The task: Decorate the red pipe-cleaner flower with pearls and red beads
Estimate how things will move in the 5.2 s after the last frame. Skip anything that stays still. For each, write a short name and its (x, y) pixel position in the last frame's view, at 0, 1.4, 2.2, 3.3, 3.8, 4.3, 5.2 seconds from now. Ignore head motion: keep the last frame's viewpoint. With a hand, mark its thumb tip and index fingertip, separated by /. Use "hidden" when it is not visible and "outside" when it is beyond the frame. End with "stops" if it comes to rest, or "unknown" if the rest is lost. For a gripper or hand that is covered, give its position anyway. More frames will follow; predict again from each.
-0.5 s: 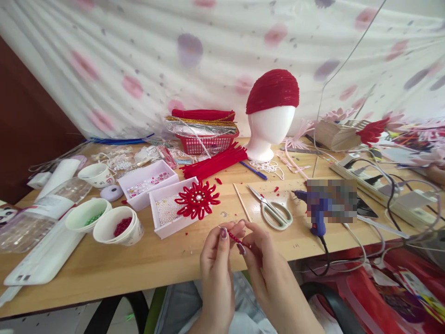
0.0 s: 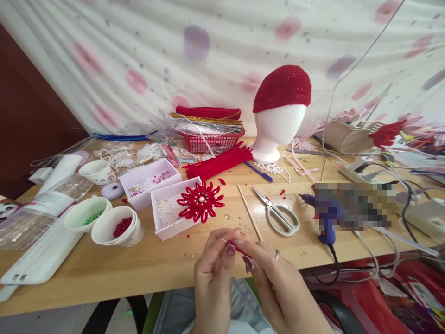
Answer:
short string of red beads: (239, 250) (231, 183) (222, 183) (221, 184) (223, 185) (230, 185) (236, 188)
left hand: (232, 244)/(235, 236) (187, 190)/(183, 182) (189, 192)/(190, 185) stops
right hand: (255, 265)/(234, 242) (240, 189)/(225, 181) (229, 186)/(215, 183) (227, 187)/(214, 183) (230, 187)/(216, 183) (237, 190)/(224, 183) (243, 193)/(228, 185)

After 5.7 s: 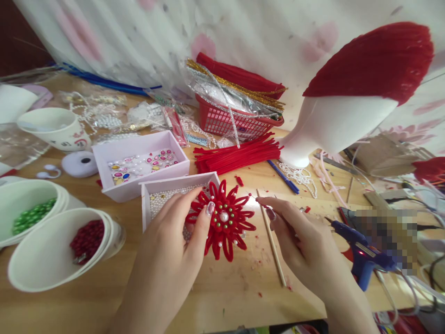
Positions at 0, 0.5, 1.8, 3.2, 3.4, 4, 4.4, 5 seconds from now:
short string of red beads: (267, 208) (266, 210) (271, 210) (280, 216) (275, 219) (271, 211) (263, 205) (258, 204)
left hand: (202, 208)/(202, 190) (203, 207)/(203, 189) (204, 207)/(202, 189) (196, 205)/(205, 198) (195, 214)/(202, 210) (193, 213)/(204, 216) (194, 215)/(206, 216) (192, 217)/(205, 216)
right hand: (277, 220)/(258, 204) (276, 222)/(258, 205) (277, 218)/(263, 207) (283, 227)/(268, 210) (278, 228)/(266, 214) (275, 220)/(264, 209) (270, 215)/(255, 202) (265, 210)/(252, 202)

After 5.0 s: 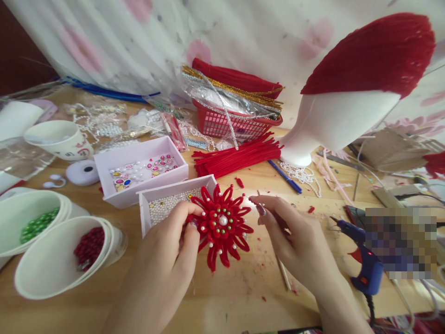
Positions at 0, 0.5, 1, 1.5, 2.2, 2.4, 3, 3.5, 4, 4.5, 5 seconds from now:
short string of red beads: (258, 206) (258, 207) (265, 214) (265, 207) (273, 212) (273, 212) (262, 213) (260, 214) (261, 216) (260, 225) hidden
left hand: (190, 221)/(204, 220) (189, 221)/(204, 222) (193, 219)/(203, 221) (192, 219)/(204, 220) (192, 222)/(203, 222) (191, 222)/(202, 221) (194, 225)/(201, 230) (193, 226)/(199, 230) (193, 226)/(199, 229) (196, 224)/(197, 221) (200, 229)/(198, 222)
right hand: (264, 212)/(252, 204) (267, 214)/(253, 207) (272, 223)/(258, 213) (273, 216)/(257, 207) (277, 219)/(267, 210) (278, 220)/(267, 210) (268, 220)/(257, 212) (265, 221)/(254, 214) (267, 223)/(255, 216) (268, 230)/(254, 222) (262, 237)/(260, 228)

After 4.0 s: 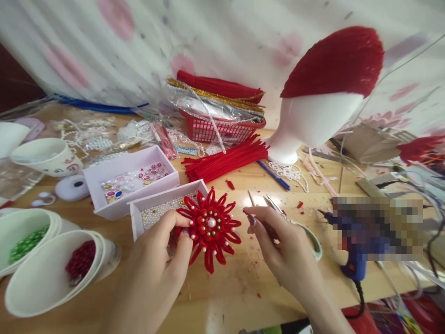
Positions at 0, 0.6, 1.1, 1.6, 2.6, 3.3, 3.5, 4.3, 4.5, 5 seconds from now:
left hand: (184, 230)/(190, 234) (187, 228)/(189, 226) (189, 233)/(189, 226) (187, 229)/(188, 221) (184, 226)/(185, 218) (188, 235)/(191, 231) stops
right hand: (254, 221)/(243, 215) (256, 228)/(243, 221) (251, 235)/(249, 227) (264, 246)/(263, 235) (289, 241)/(273, 231) (267, 231)/(253, 225) (263, 231)/(249, 225) (263, 227)/(248, 221) (260, 229)/(245, 222) (256, 226)/(242, 220)

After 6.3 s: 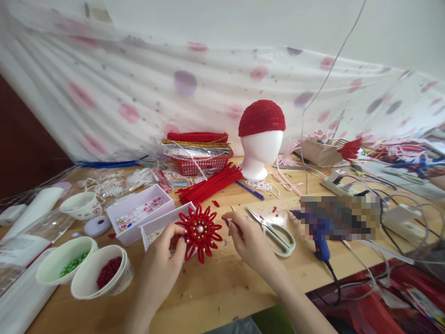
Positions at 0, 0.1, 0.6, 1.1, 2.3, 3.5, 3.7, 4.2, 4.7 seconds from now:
short string of red beads: hidden hidden (232, 210) (216, 214) (216, 209) (220, 209) (224, 206) (217, 213) hidden
right hand: (231, 224)/(222, 222) (230, 227)/(221, 225) (233, 210)/(231, 212) (215, 212)/(219, 216) (212, 209)/(225, 215) (217, 202)/(223, 214) (222, 199)/(225, 212) (216, 212)/(222, 219) (239, 192)/(234, 192)

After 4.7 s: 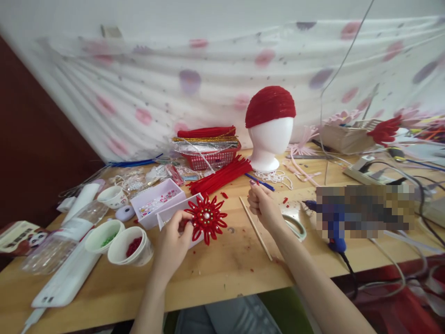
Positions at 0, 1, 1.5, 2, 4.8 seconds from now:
right hand: (245, 182)/(240, 183) (221, 187)/(220, 183) (211, 195)/(210, 190) (224, 167)/(221, 166) (246, 225)/(248, 234)

